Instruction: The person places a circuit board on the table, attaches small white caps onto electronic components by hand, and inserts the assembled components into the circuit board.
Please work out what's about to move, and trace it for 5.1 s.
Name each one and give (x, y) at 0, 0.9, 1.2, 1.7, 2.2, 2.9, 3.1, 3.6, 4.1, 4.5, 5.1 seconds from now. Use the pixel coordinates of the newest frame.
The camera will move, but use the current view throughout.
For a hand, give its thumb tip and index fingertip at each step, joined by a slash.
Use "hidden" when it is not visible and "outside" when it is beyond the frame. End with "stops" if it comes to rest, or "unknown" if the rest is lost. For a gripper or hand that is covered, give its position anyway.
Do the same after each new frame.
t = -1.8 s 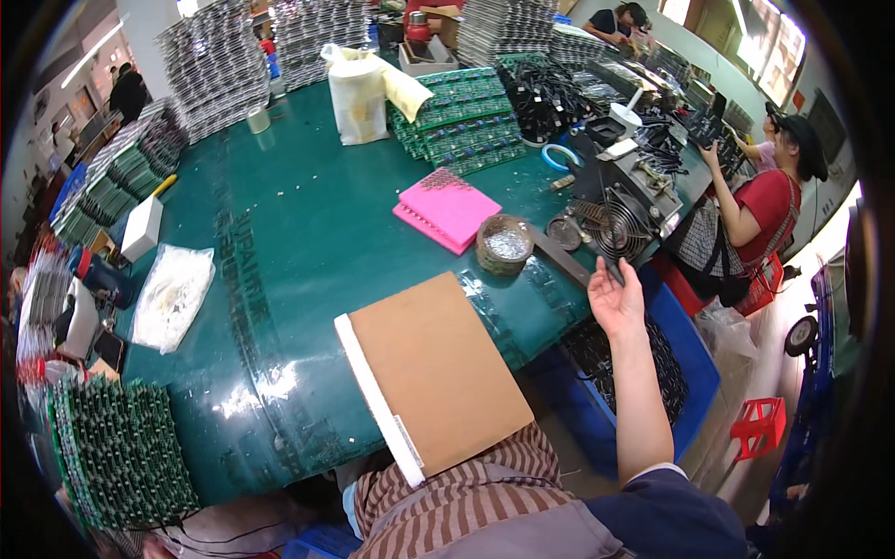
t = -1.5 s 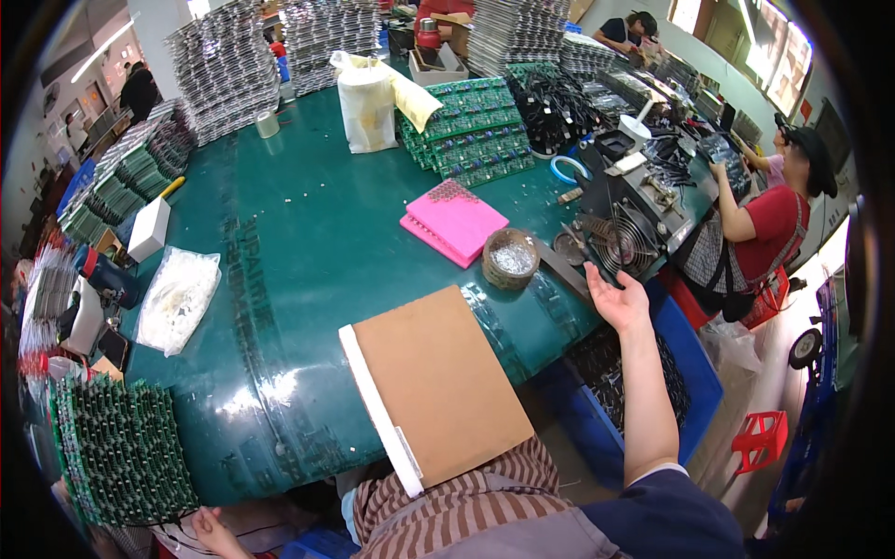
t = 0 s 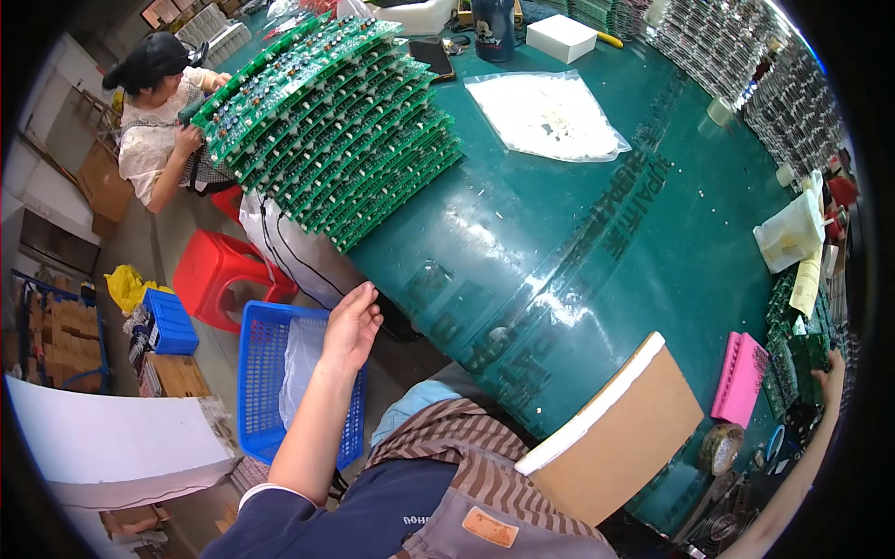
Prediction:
brown cardboard pad with white edge: (615, 435) (615, 435) (621, 435) (709, 436) (687, 138) (653, 142) stops
green circuit board panel: hidden (591, 315) (604, 319) (581, 332) (581, 367) stops
handful of small white caps: hidden hidden hidden hidden hidden hidden hidden hidden (654, 245) (647, 312) (635, 320)
small metal electronic component: hidden hidden hidden hidden hidden hidden hidden hidden (717, 304) (689, 298) (674, 301)
left hand: (364, 285)/(369, 283) (504, 357)/(506, 294) (540, 343)/(590, 261) (513, 355)/(571, 296) (564, 147)/(562, 133) (569, 141)/(562, 133) (567, 131)/(558, 129) (559, 85)/(558, 89) (668, 221)/(670, 221) (662, 289)/(664, 303) (654, 295)/(652, 314)
right hand: (822, 381)/(829, 354) (559, 358)/(571, 329) (534, 489)/(562, 429) (703, 519)/(721, 506) (731, 197)/(728, 177) (749, 327)/(753, 328) (744, 351)/(750, 350) (744, 346)/(748, 344) (709, 311)/(712, 308) (684, 311)/(685, 306) (669, 320)/(675, 312)

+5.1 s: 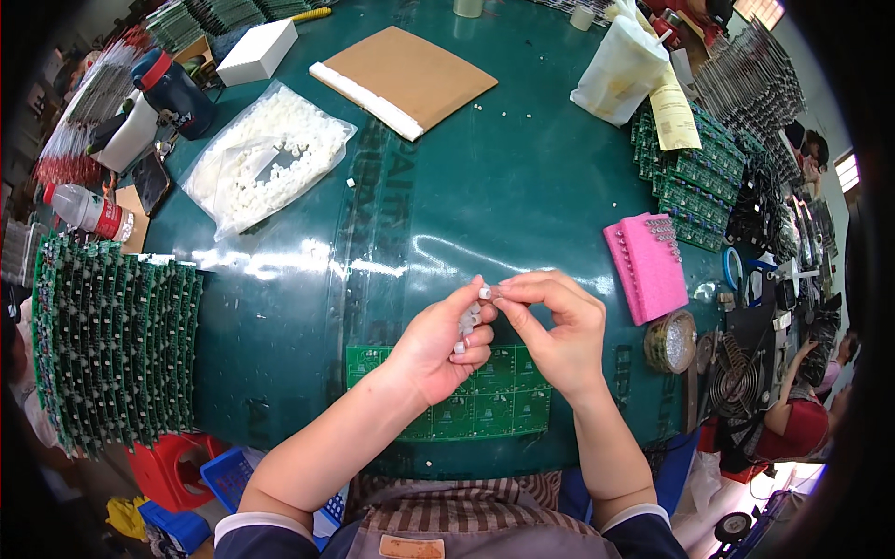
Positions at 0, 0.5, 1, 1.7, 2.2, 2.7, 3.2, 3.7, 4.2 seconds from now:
handful of small white caps: (468, 321) (464, 344) (442, 369) (439, 378) (440, 380) (447, 383) (445, 381) (443, 378) (452, 395)
small metal electronic component: (494, 291) (494, 314) (538, 346) (538, 347) stops
small metal electronic component: hidden hidden hidden hidden hidden hidden hidden (571, 300) (513, 382)
left hand: (475, 278)/(486, 300) (486, 292)/(490, 317) (454, 329)/(483, 335) (454, 347)/(476, 337) (457, 350)/(479, 340) (466, 357)/(488, 346) (478, 361)/(493, 354) (484, 362)/(498, 353) (503, 382)/(511, 369)
right hand: (507, 301)/(508, 290) (508, 317)/(507, 308) (550, 343)/(549, 335) (550, 344)/(552, 336) (550, 347)/(552, 341) (549, 353)/(553, 347) (653, 232)/(656, 227) (575, 301)/(572, 291) (522, 386)/(520, 374)

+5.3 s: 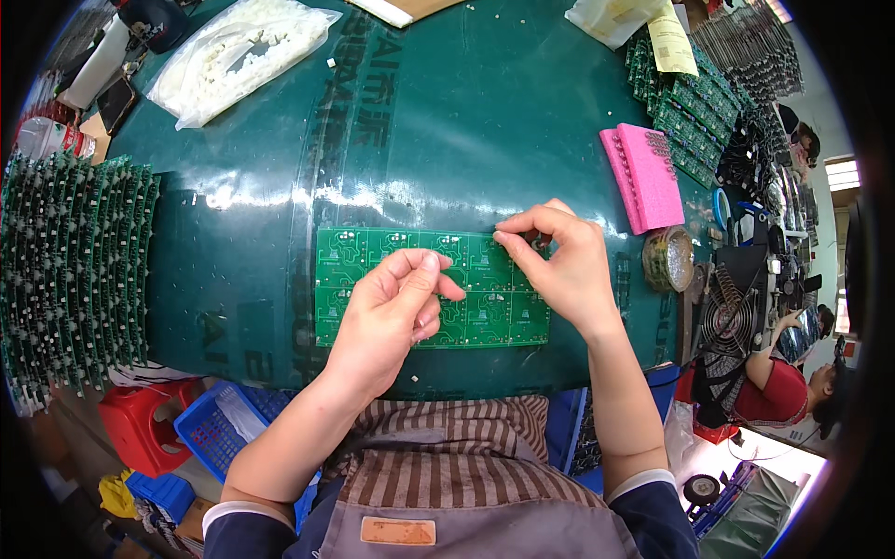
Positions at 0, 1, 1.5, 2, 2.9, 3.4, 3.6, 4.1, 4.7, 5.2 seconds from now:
pink foam pad partly filled with components: (649, 176) (649, 176) (622, 185) (625, 184) (600, 308) stops
handful of small white caps: hidden (408, 293) (409, 290) (409, 289) (411, 299) (433, 329) (431, 329) (413, 320) (400, 319) (404, 330)
small metal electronic component: hidden hidden hidden hidden (610, 271) (511, 322) (505, 320) (449, 237) (439, 234) (449, 240)
left hand: (429, 258)/(447, 264) (450, 280)/(457, 271) (450, 279)/(459, 270) (450, 276)/(459, 267) (460, 287)/(462, 269) (484, 321)/(490, 303) (479, 322)/(486, 303) (439, 308)/(452, 288) (431, 297)/(451, 294) (441, 306)/(455, 289)
right hand: (508, 238)/(509, 229) (648, 143)/(653, 142) (623, 146)/(628, 145) (624, 149)/(627, 145) (608, 284)/(614, 274) (512, 330)/(514, 318) (504, 330)/(506, 318) (471, 238)/(470, 229) (464, 234)/(465, 226) (599, 263)/(601, 253)

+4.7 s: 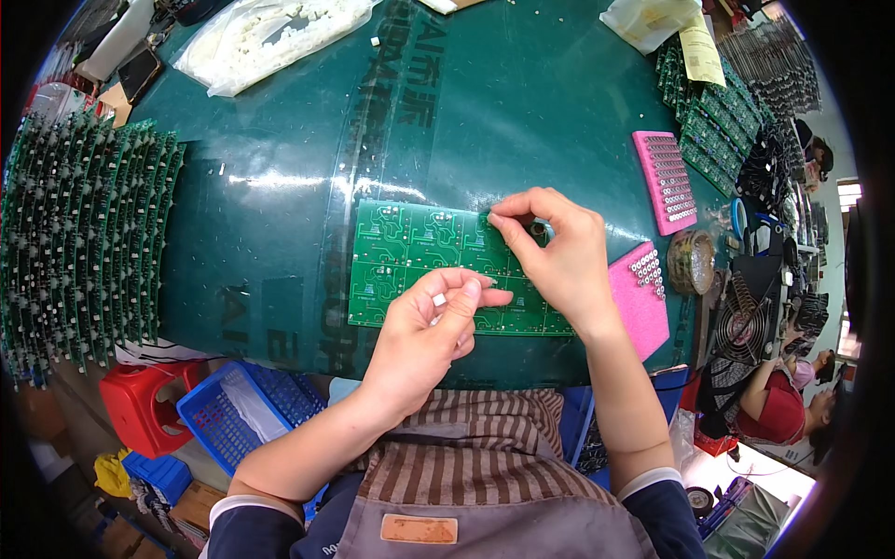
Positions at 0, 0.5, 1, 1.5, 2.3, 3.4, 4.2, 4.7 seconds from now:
handful of small white caps: (438, 303) (442, 315) (462, 327) (461, 335) (423, 346) hidden (421, 327) (459, 340)
small metal electronic component: hidden hidden (585, 298) (524, 324) (449, 209) stops
left hand: (472, 282)/(491, 281) (483, 292)/(494, 276) (509, 314)/(515, 302) (513, 329)/(509, 317) (432, 297)/(447, 281) (437, 292)/(465, 291) (460, 296)/(473, 290) (496, 322)/(510, 314)
right hand: (505, 221)/(507, 214) (631, 261)/(633, 251) (586, 304)/(591, 292) (529, 326)/(534, 320) (463, 205)/(459, 196) (457, 213)/(457, 203) (637, 264)/(644, 257) (527, 335)/(534, 323)

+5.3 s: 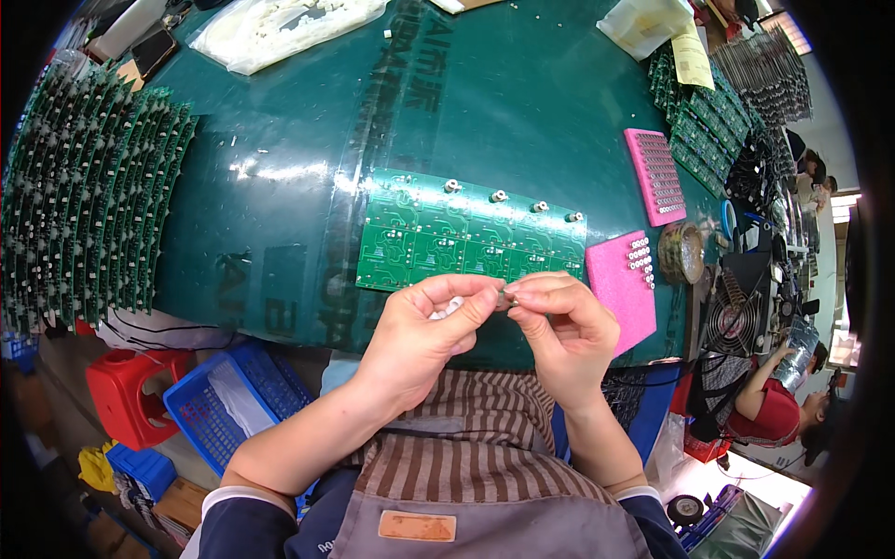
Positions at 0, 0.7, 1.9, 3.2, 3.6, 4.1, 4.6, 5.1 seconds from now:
handful of small white caps: (446, 309) hidden hidden (484, 332) (506, 334) (503, 335) (505, 338) (498, 354)
small metal electronic component: (508, 298) (458, 265) (398, 174) stops
small metal electronic component: hidden hidden hidden hidden (575, 327) (571, 332) (562, 338) (577, 258)
left hand: (491, 292)/(499, 286) (446, 271)/(459, 265) (431, 270)/(457, 268) (527, 326)/(526, 310) (551, 336)/(548, 314) (548, 339)/(545, 317) (546, 345)/(547, 320) (518, 309)/(529, 306)
right hand: (508, 310)/(519, 301) (474, 267)/(472, 253) (417, 174)/(417, 164) (634, 259)/(637, 254) (568, 333)/(572, 320) (562, 341)/(571, 331) (559, 343)/(564, 336) (581, 258)/(583, 250)

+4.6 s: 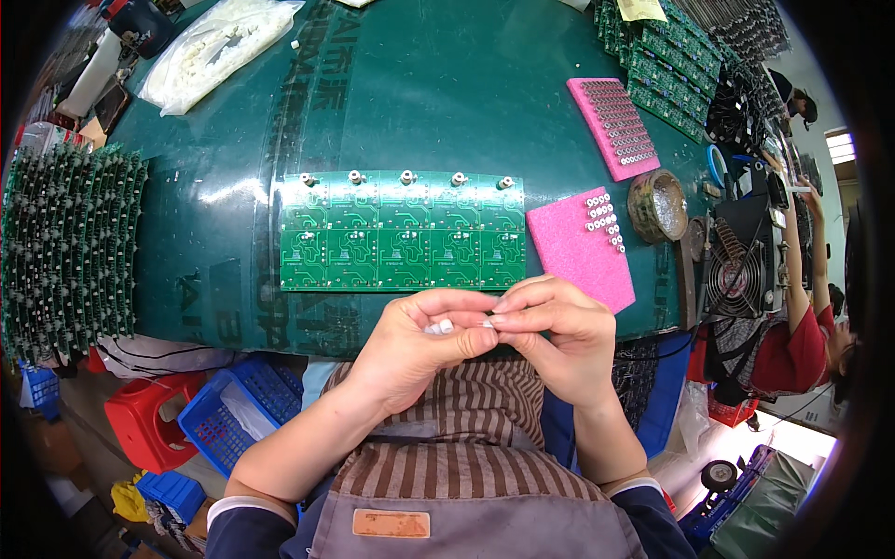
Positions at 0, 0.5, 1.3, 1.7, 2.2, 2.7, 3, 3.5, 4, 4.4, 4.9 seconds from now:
handful of small white caps: (438, 327) (440, 345) (437, 347) (431, 336) (424, 322) (424, 322) (425, 318) (420, 321) (430, 350) (428, 355) hidden
small metal electronic component: (491, 323) (514, 230) (507, 232) (509, 233) (507, 238) (509, 236) (509, 236) (509, 236) hidden hidden hidden
small metal electronic component: hidden hidden hidden hidden hidden hidden (548, 253) (483, 309) (471, 225) stops
left hand: (484, 332)/(488, 303) (454, 295)/(473, 290) (448, 286)/(479, 294) (454, 294)/(480, 291) (464, 303)/(477, 291) (473, 306)/(480, 291) (473, 304)/(480, 293) (470, 306)/(473, 290) (437, 304)/(460, 298) (436, 300)/(462, 298) (441, 303)/(458, 310)
right hand: (500, 327)/(502, 320) (526, 229)/(528, 220) (522, 232)/(528, 228) (525, 233)/(536, 231) (521, 242)/(527, 239) (598, 206)/(601, 202) (555, 259)/(558, 246) (490, 317)/(491, 304) (483, 225)/(481, 214) (477, 229)/(476, 218) (481, 228)/(478, 222)

